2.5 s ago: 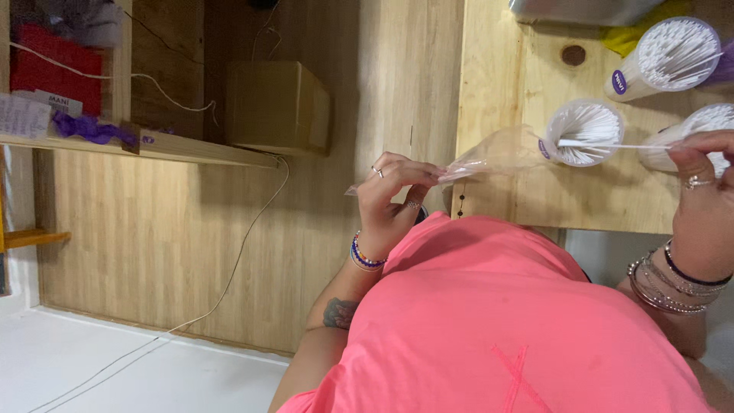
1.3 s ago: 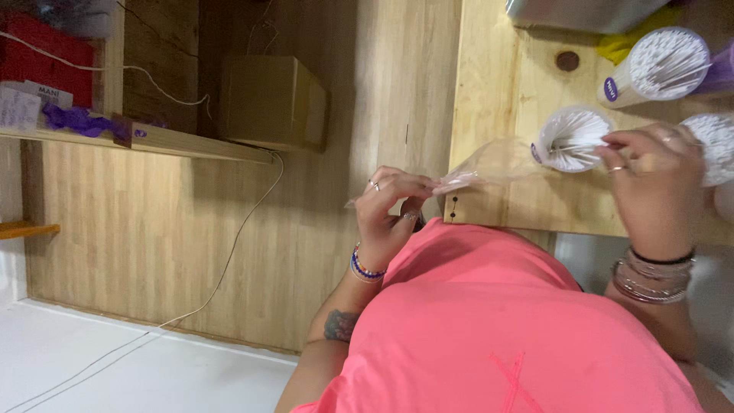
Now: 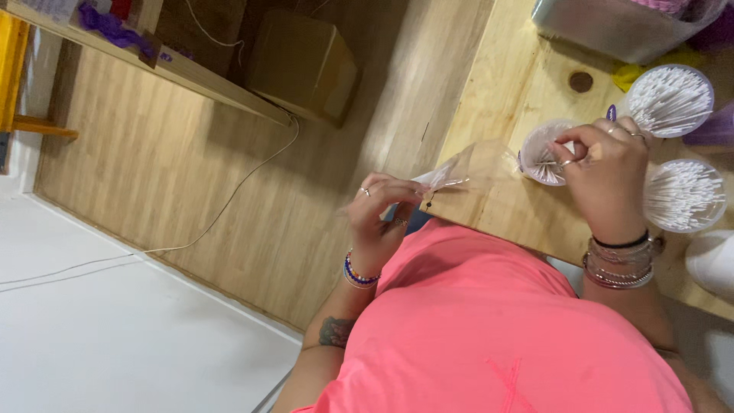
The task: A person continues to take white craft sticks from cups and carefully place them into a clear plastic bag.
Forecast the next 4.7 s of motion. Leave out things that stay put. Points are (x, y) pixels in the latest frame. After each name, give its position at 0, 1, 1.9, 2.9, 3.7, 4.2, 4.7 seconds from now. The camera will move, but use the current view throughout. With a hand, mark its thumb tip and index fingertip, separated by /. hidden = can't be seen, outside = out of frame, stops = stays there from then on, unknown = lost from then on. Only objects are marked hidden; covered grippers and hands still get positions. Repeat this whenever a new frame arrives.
clear plastic bag: (450, 177) (431, 149) (443, 154) (442, 159) (447, 158) (444, 156) (441, 154)
white craft stick: hidden hidden hidden hidden hidden (568, 156) (571, 190)
left hand: (413, 191)/(418, 201) (399, 146)/(402, 156) (404, 147)/(406, 156) (404, 156)/(418, 165) (409, 152)/(417, 160) stops
right hand: (550, 147)/(564, 147) (516, 169)/(521, 164) (547, 148)/(551, 155) (495, 184)/(506, 166) (550, 145)/(557, 144) (581, 150)/(586, 149) (622, 189)/(631, 197)

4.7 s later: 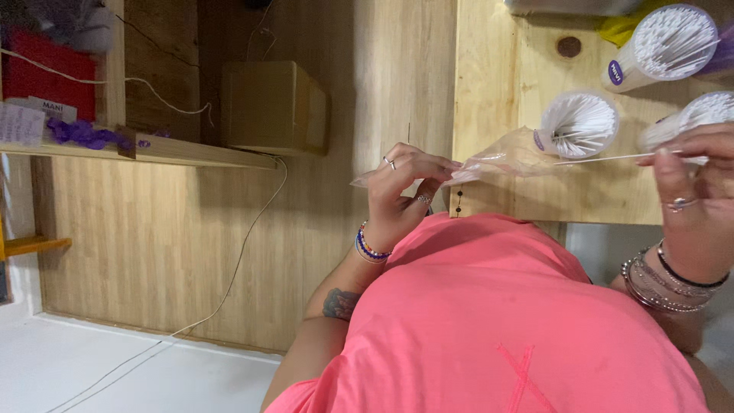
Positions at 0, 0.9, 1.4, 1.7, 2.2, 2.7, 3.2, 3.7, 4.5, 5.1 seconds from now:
white craft stick: hidden hidden hidden hidden (610, 121) (501, 161) hidden hidden hidden hidden
right hand: (660, 144)/(670, 149) (613, 124)/(621, 118) (559, 114)/(566, 114) (564, 118)/(572, 119) (632, 119)/(644, 120) (526, 161)/(533, 155) (617, 127)/(622, 121) (565, 116)/(573, 119) (527, 152)/(535, 150) (590, 127)/(601, 119)

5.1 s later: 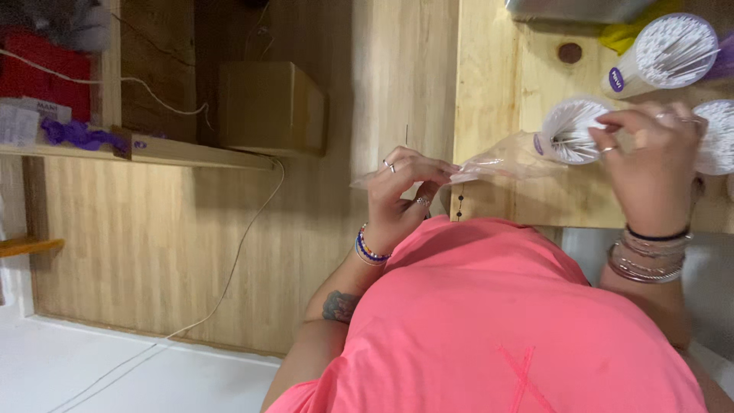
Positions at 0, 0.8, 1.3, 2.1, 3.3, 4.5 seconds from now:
white craft stick: hidden (574, 130) (588, 126) (608, 125) hidden hidden
right hand: (589, 132)/(600, 125) (588, 129)/(596, 125) (612, 116)/(627, 115) (650, 118)/(658, 121) (557, 127)/(574, 120) (645, 127)/(650, 141)

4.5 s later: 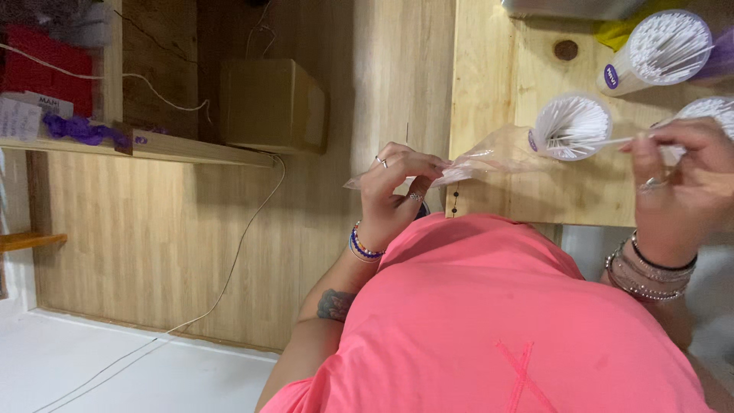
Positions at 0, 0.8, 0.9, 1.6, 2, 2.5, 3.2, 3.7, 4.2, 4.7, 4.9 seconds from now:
clear plastic bag: (461, 164) (463, 166) (462, 166) (464, 168) (463, 168) (447, 169) (416, 175) (414, 173) (423, 151) (451, 151) (464, 157)
white craft stick: hidden hidden hidden hidden (565, 129) (572, 174) hidden hidden hidden hidden hidden
left hand: (426, 169)/(439, 176) (427, 169)/(439, 179) (428, 170)/(439, 181) (428, 173)/(442, 181) (425, 171)/(434, 181) (411, 169)/(418, 181) (381, 171)/(384, 182) (376, 171)/(376, 183) (389, 151)/(397, 164) (429, 138)/(430, 154) (432, 141)/(439, 157)
right hand: (639, 126)/(644, 140) (600, 124)/(607, 118) (570, 121)/(582, 115) (553, 111)/(552, 115) (581, 122)/(587, 123) (619, 179)/(620, 189) (589, 162)/(591, 155) (573, 126)/(578, 124) (601, 164)/(608, 166) (516, 156)/(508, 142) (586, 161)/(574, 140)

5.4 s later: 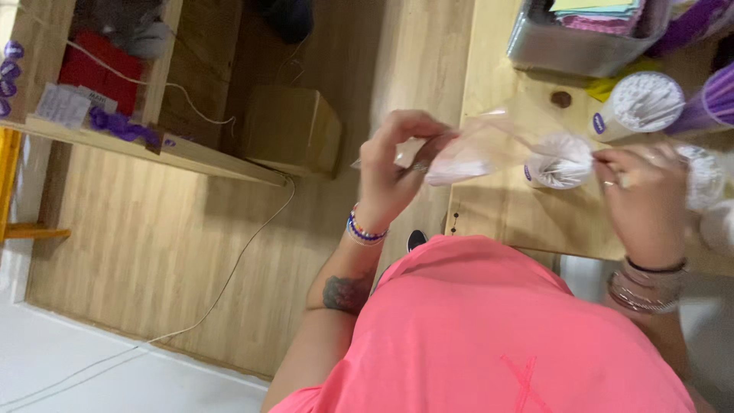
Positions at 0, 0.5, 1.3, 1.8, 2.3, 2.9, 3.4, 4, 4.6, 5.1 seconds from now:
clear plastic bag: (464, 151) (455, 172) (464, 175) (459, 175) (465, 172) (456, 171) stops
white craft stick: hidden hidden (590, 172) (483, 164) hidden hidden hidden hidden hidden hidden
white craft stick: hidden hidden hidden hidden hidden (565, 160) (485, 163) hidden hidden hidden
white craft stick: hidden hidden hidden hidden hidden hidden hidden hidden (554, 163) (576, 155)
left hand: (439, 138)/(439, 130) (423, 178)/(424, 178) (435, 177)/(438, 179) (432, 174)/(435, 175) (438, 179)/(438, 180) (428, 174)/(427, 175) (433, 173)/(435, 175) (430, 175)/(430, 176) stops
right hand: (594, 166)/(595, 158) (539, 163)/(547, 162) (633, 165)/(640, 170) (514, 172)/(512, 168) (545, 165)/(545, 156) (581, 148)/(587, 151) (513, 162)/(515, 159) (545, 160)/(548, 155) (568, 155)/(568, 151) (613, 145)/(627, 151)

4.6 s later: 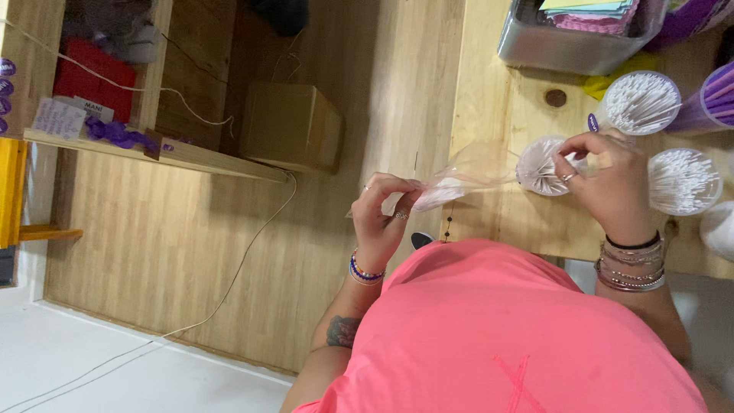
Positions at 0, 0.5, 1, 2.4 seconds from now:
white craft stick: (549, 168) (568, 166) hidden hidden
right hand: (563, 159)/(563, 155) (606, 155)/(620, 162) (522, 164)/(523, 163) (548, 161)/(556, 158)

